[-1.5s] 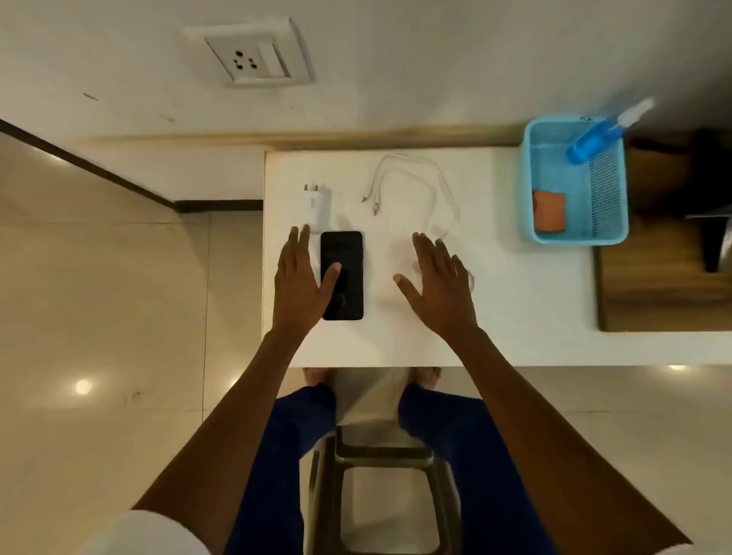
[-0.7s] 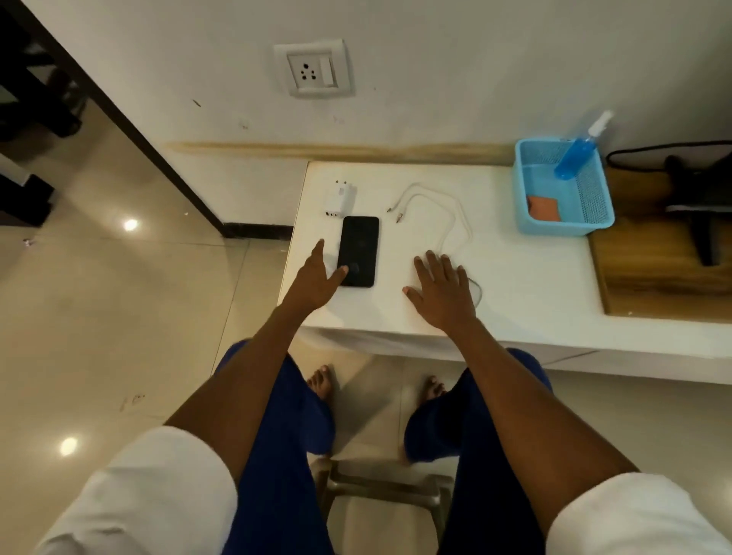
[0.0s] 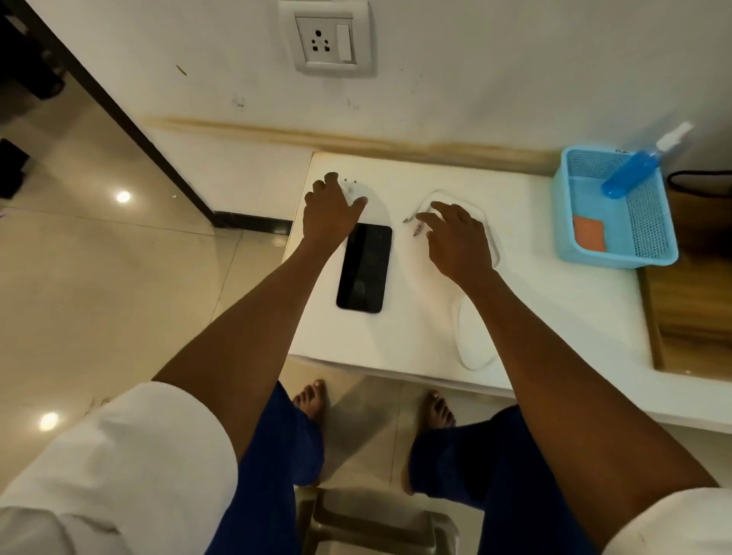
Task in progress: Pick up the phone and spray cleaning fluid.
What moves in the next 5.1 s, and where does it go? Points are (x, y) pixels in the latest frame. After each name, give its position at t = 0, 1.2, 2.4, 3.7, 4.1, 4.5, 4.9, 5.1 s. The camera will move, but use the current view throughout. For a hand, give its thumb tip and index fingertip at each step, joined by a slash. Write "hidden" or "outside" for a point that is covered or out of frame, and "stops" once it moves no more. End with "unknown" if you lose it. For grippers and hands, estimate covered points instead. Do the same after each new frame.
black smartphone: (365, 268) (382, 262) (419, 258) stops
blue spray bottle: (638, 168) (638, 168) (638, 170) (461, 263) (445, 251) (447, 256) (453, 234) (451, 241)
clear spray bottle cap: (682, 130) (682, 130) (683, 131) (469, 205) (432, 195) (437, 200) (433, 204) (440, 207)
white charging cable: (486, 240) (514, 254) stops
left hand: (362, 198)/(333, 178) (347, 236)/(352, 249) (571, 194)/(554, 164) (410, 203)/(423, 195) (419, 198)/(426, 181) (427, 195)/(441, 182) (432, 192)/(439, 182) (439, 197)/(448, 185)
right hand: (436, 235)/(424, 218) (381, 307)/(415, 243) (650, 181)/(664, 174) (474, 233)/(454, 237) (443, 220)/(436, 224) (446, 215)/(433, 236) (438, 216)/(434, 211) (442, 215)/(439, 210)

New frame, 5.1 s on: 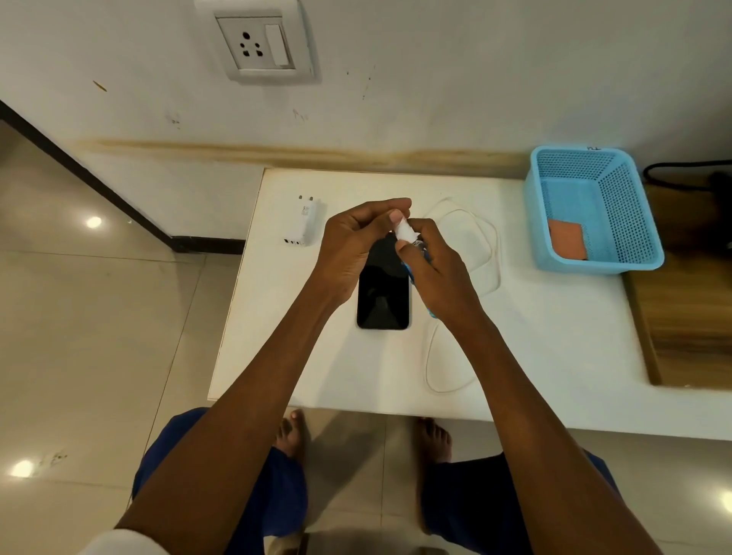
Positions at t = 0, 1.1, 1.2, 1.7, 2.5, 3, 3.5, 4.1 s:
blue spray bottle: (419, 259) (423, 278) (422, 275) (436, 271) (444, 284) (448, 278) (448, 289) (464, 289)
clear spray bottle cap: (400, 224) (371, 207) (365, 209) (334, 250) hidden hidden hidden hidden
left hand: (398, 213)/(406, 198) (366, 202)/(367, 187) (361, 204)/(363, 196) (339, 249)/(333, 234) (350, 268)/(340, 260) (351, 269)/(338, 259) (350, 266)/(338, 254) (349, 261)/(341, 250)
right hand: (402, 234)/(399, 228) (397, 248)/(413, 218) (398, 250)/(421, 220) (435, 234)/(432, 211) (419, 263)/(427, 223) (415, 264)/(442, 220) (435, 244)/(444, 216) (462, 238)/(436, 221)

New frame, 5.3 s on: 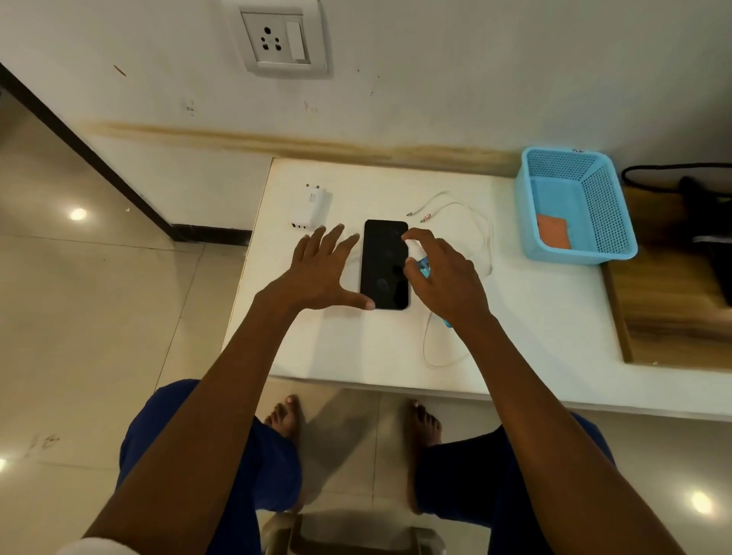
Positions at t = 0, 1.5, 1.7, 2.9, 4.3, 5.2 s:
blue spray bottle: (427, 272) (438, 255) (436, 250) (430, 241) (414, 237) (479, 278)
clear spray bottle cap: hidden hidden hidden (356, 240) (382, 209) (464, 213)
left hand: (373, 302)/(352, 234) (366, 307)/(357, 241) (359, 299)/(353, 241) (355, 241)/(352, 236) (373, 201)/(373, 205) (445, 216)/(455, 206)
right hand: (410, 260)/(409, 236) (419, 243)/(430, 207) (421, 248)/(424, 208) (409, 237)/(430, 204) (393, 242)/(408, 219) (480, 245)/(461, 247)

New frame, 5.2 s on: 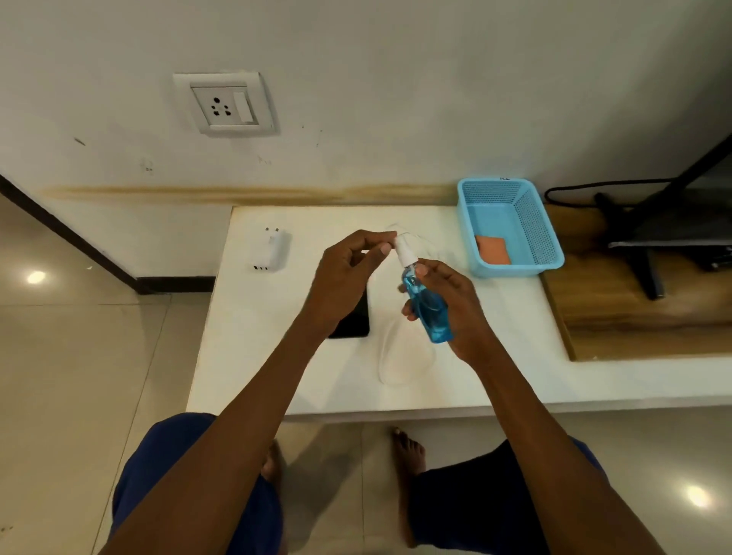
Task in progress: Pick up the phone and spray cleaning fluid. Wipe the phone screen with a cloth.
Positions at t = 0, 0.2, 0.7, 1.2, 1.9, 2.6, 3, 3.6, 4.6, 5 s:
black smartphone: (356, 309) (356, 309) (356, 309) (356, 309) (356, 309) (356, 309) (356, 309) (356, 309) (336, 301) (331, 301)
blue spray bottle: (424, 299) (490, 303) (528, 297) stops
clear spray bottle cap: (400, 243) (484, 250) (554, 272) stops
orange cloth: (493, 249) (493, 249) (493, 249) (493, 249) (493, 249) (495, 247) (460, 188) (392, 274) (372, 273) (336, 292)
left hand: (386, 247)/(394, 238) (418, 263)/(425, 254) (482, 304)/(469, 269) (465, 269)/(458, 247) (437, 253)/(432, 234) (433, 257)/(429, 240) (362, 239)/(365, 231) (362, 337)/(300, 308) (306, 334)/(295, 282) (306, 330)/(283, 288)
right hand: (421, 269)/(407, 272) (482, 278)/(487, 270) (525, 289)/(543, 275) (555, 242)/(553, 230) (498, 244)/(492, 230) (509, 240)/(508, 237) (463, 170)/(456, 159) (402, 275)/(407, 252) (376, 263)/(374, 259) (348, 311)/(334, 300)

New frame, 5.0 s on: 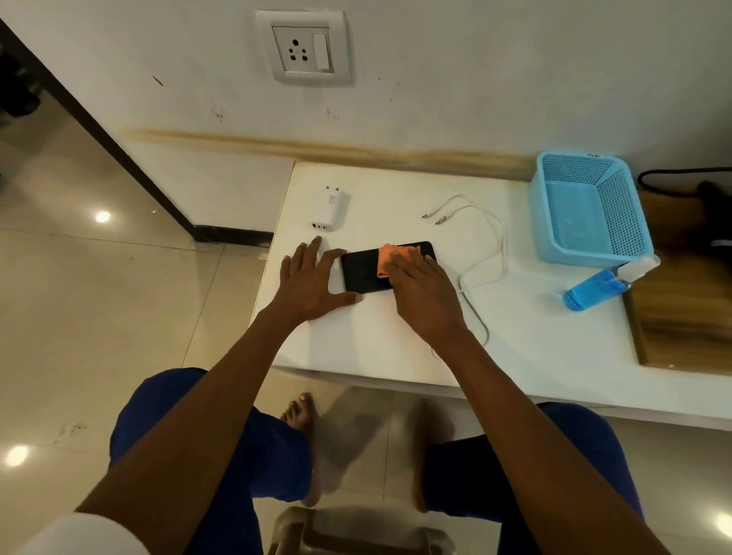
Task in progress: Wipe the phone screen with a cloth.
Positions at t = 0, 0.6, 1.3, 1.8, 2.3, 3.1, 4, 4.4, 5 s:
orange cloth: (395, 260) (397, 261) (416, 251) (372, 250) (408, 243) (434, 261) (430, 262) (410, 241) (402, 242)
right hand: (404, 280)/(390, 267) (405, 290)/(395, 275) (430, 274)/(417, 264) (383, 275)/(375, 257) (415, 266)/(409, 254) (453, 283)/(436, 264) (450, 285)/(435, 267) (423, 261)/(414, 249) (414, 264)/(405, 251)

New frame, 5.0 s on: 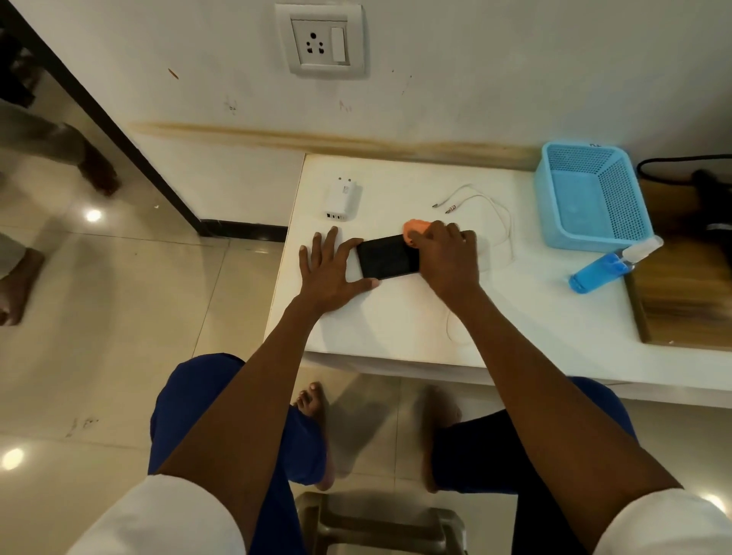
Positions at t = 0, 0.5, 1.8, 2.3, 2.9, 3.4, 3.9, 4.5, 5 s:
orange cloth: (416, 230) (377, 255) (433, 246) (431, 252) (430, 250) (427, 246) (407, 242) (405, 247) (394, 240)
right hand: (427, 251)/(418, 239) (391, 280)/(380, 268) (436, 255)/(434, 255) (449, 266)/(433, 250) (418, 283)/(427, 245) (412, 272)/(426, 238) (379, 275)/(390, 237) (384, 283)/(396, 243) (370, 276)/(385, 233)

